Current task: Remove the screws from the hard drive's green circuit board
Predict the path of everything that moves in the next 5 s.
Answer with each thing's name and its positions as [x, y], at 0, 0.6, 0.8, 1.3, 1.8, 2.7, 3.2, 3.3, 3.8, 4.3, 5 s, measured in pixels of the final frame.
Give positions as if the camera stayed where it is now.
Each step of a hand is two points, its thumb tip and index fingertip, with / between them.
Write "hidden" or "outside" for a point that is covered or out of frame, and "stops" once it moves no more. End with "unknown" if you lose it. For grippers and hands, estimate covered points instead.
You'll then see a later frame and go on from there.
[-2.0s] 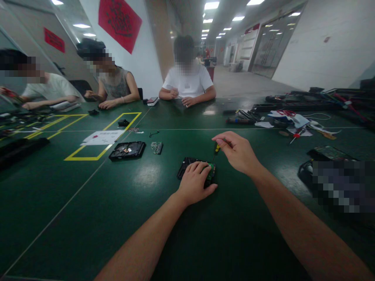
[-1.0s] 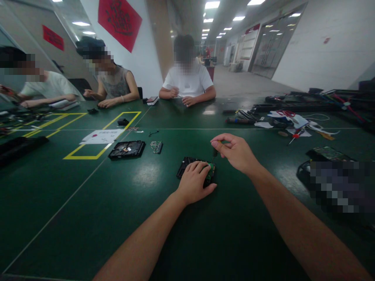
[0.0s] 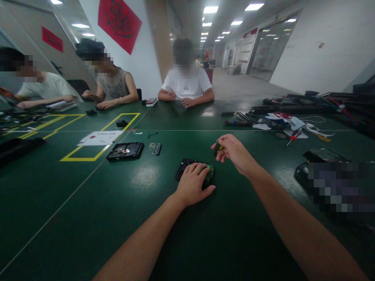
left hand: [215, 187]/[213, 169] [215, 187]/[213, 169] [215, 187]/[213, 168] [215, 187]/[214, 169] [215, 187]/[213, 168] [215, 188]/[213, 168] [215, 186]/[209, 164] [215, 185]/[207, 163] [211, 175]/[202, 159] [214, 186]/[209, 164] [213, 186]/[210, 166]
right hand: [219, 140]/[218, 140] [215, 142]/[213, 145] [213, 143]/[214, 144] [218, 145]/[211, 146] [213, 145]/[214, 142] [213, 144]/[220, 145] [214, 144]/[214, 144] [210, 145]/[211, 147] [212, 142]/[215, 142] [220, 143]/[215, 141] [213, 145]/[215, 147]

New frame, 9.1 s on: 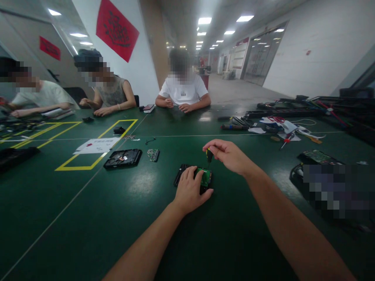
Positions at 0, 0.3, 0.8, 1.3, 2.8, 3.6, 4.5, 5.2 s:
right hand: [209, 148]/[204, 150] [210, 145]/[207, 149] [210, 147]/[208, 149] [205, 151]/[210, 150] [208, 146]/[212, 147] [209, 148]/[207, 148] stops

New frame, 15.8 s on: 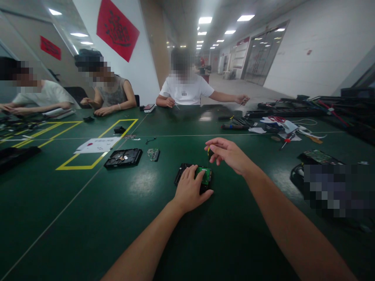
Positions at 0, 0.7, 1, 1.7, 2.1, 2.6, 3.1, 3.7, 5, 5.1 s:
right hand: [209, 146]/[207, 146] [208, 145]/[206, 147] [209, 145]/[207, 146] [211, 144]/[208, 144] [210, 143]/[207, 144] [212, 145]/[209, 144] [208, 145]/[212, 146] [212, 143]/[210, 144] [213, 139]/[212, 144] [209, 143]/[209, 147]

